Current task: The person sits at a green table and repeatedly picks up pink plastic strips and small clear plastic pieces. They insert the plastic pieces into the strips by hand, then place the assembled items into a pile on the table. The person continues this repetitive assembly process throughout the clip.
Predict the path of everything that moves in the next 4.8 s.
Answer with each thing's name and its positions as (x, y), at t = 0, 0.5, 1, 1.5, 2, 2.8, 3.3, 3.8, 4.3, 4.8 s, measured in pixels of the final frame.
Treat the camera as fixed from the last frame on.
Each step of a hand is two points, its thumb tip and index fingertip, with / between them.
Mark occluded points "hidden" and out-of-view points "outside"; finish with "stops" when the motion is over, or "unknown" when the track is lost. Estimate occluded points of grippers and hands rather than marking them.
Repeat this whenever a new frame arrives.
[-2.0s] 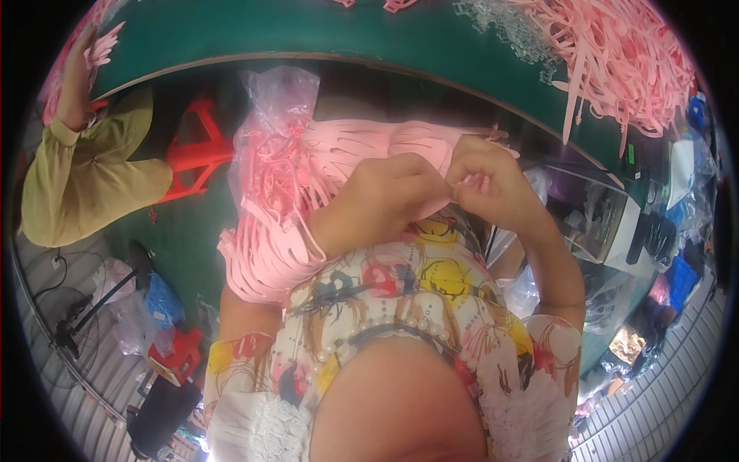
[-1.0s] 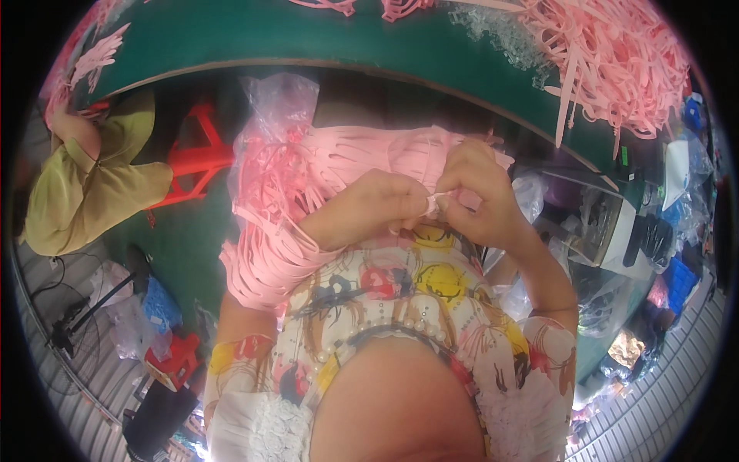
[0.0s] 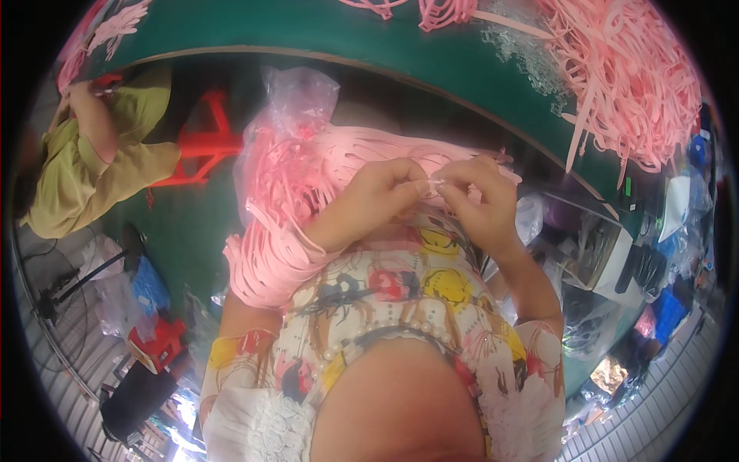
bundle of assembled pink straps: (271, 256) (263, 265) (244, 288) (227, 316) (242, 260) (234, 216) (244, 188) (256, 168) (239, 182) (244, 178)
pink strap with goggle frame: (434, 186) (417, 195) (356, 151) (243, 155) (199, 221) hidden hidden hidden hidden hidden
left hand: (428, 186)/(427, 200) (411, 199)/(412, 206) (341, 162)/(362, 155) (220, 160)/(230, 133) (259, 123)/(271, 105) (254, 98)/(256, 92) (264, 107)/(263, 100) (290, 144)/(287, 135) (300, 158)/(296, 153) (294, 164)/(290, 162)
right hand: (441, 192)/(441, 181) (439, 200)/(432, 185) (377, 137)/(364, 113) (277, 190)/(261, 179) (230, 224)/(209, 201) (260, 281)/(232, 179) (253, 192)/(234, 157) (268, 136)/(262, 122) (255, 146)/(235, 136) (259, 148)/(251, 135)

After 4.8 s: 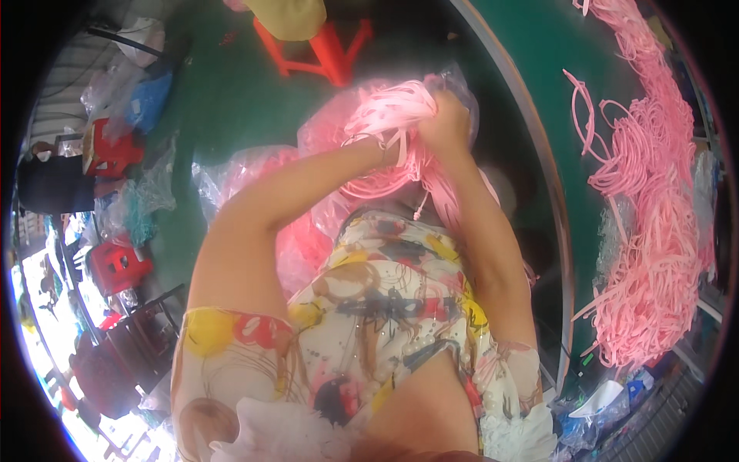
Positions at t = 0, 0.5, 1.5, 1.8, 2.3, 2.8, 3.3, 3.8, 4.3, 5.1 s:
bundle of assembled pink straps: (393, 118) (373, 128) (418, 132) (373, 151) (392, 147) (373, 161) (374, 142) (344, 166) hidden hidden
clear plastic bag of pink straps: (335, 127) (335, 127) (368, 143) (375, 130) (366, 128) (360, 124) (366, 130) (370, 134) (363, 126) (383, 111)
left hand: (405, 145)/(403, 140) (519, 251)/(535, 269) (349, 170)/(344, 159) (317, 116)/(316, 115) (313, 109)/(310, 106) (288, 79)/(289, 81) (300, 81)/(305, 87) (327, 101)/(327, 101) (403, 120)/(401, 109) (561, 195)/(568, 194)
right hand: (420, 112)/(424, 98) (399, 137)/(399, 118) (453, 127)/(457, 105) (407, 146)/(396, 125) (422, 134)/(430, 125) (384, 167)/(395, 154) (381, 141)/(393, 135) (387, 150)/(378, 137) (517, 238)/(522, 222) (593, 241)/(599, 237)

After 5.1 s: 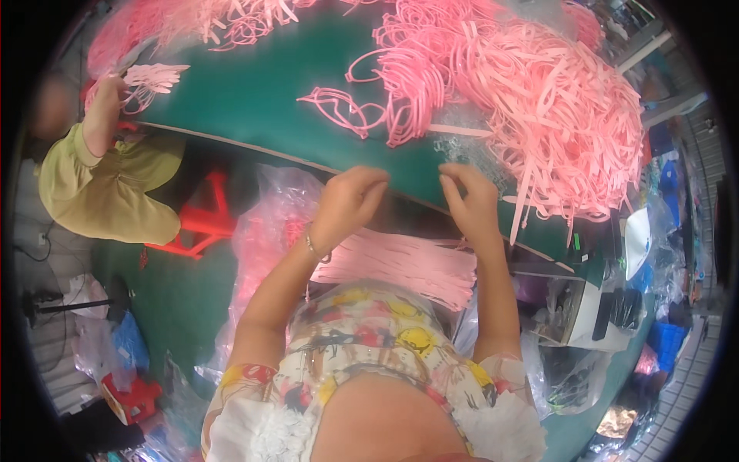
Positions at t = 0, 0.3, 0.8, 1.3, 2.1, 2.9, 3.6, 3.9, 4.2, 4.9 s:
pink goggle frame: (338, 110) (338, 110) (336, 122) (345, 138) (346, 213) (372, 283) (402, 290) (415, 296) (414, 291) (415, 289)
pink goggle frame: (352, 113) (352, 113) (321, 114) (320, 116) (347, 121) stops
left hand: (380, 185)/(384, 177) (353, 164)/(354, 158) (326, 138)/(336, 139) (329, 138)/(336, 142) (354, 251)/(353, 240) (374, 280)/(372, 276) (395, 289)/(397, 284) (417, 290)/(419, 285) (410, 287)/(411, 283) (421, 281)/(420, 277)
right hand: (446, 177)/(447, 169) (366, 138)/(370, 128) (359, 152)/(362, 149) (366, 140)/(363, 130) (378, 242)/(378, 240) (437, 285)/(440, 276) (444, 285)/(446, 279) (447, 284)/(450, 281) (433, 280)/(435, 273) (443, 282)/(442, 274)

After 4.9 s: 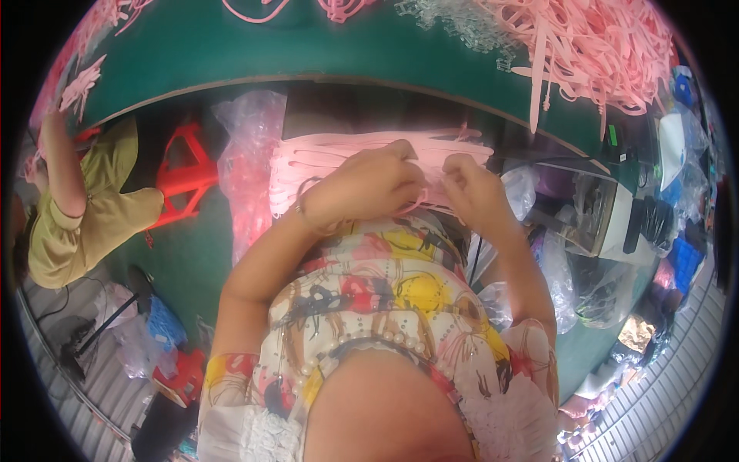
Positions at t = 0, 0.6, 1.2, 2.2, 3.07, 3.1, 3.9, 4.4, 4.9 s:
pink goggle frame: (410, 203) (363, 206) (354, 217) (356, 203) (300, 221) (299, 221) (300, 237) (298, 240) (315, 216)
flat pink strap: (436, 179) (452, 197) (371, 196) (361, 170) (333, 180) (335, 180) (344, 198) (343, 197) (363, 205)
left hand: (416, 192)/(415, 186) (351, 196)/(366, 189) (348, 193)/(360, 196) (353, 175)/(353, 171) (305, 186)/(310, 193) (308, 185)/(311, 193) (315, 214)/(307, 227) (309, 216)/(306, 230) (331, 225)/(337, 230)
right hand: (447, 186)/(445, 176) (435, 187)/(414, 185) (376, 197)/(389, 222) (365, 180)/(364, 160) (358, 168)/(361, 174) (356, 170)/(360, 175) (371, 183)/(371, 184) (375, 174)/(371, 175) (381, 179)/(374, 166)

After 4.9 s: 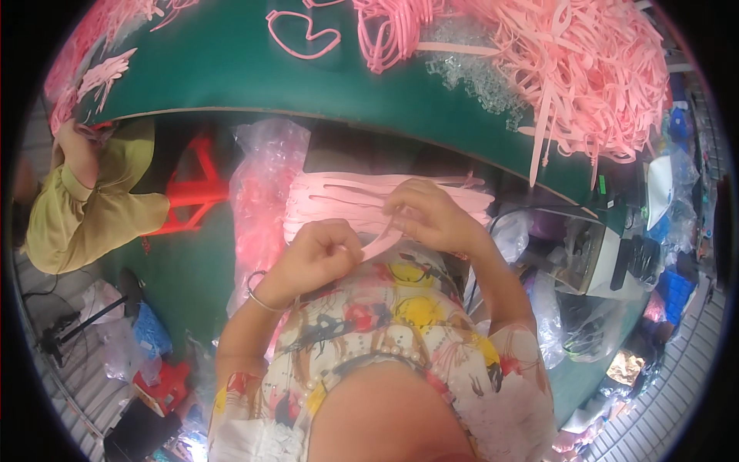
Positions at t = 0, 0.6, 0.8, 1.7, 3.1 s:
flat pink strap: (381, 243) (388, 254) (389, 255) (377, 239) (367, 257)
small clear plastic buckle: hidden hidden (453, 73) (378, 212) (365, 245)
right hand: (398, 220)/(392, 208) (468, 78)/(459, 69) (465, 78)/(457, 69) (387, 202)/(377, 194) (377, 254)/(370, 249)

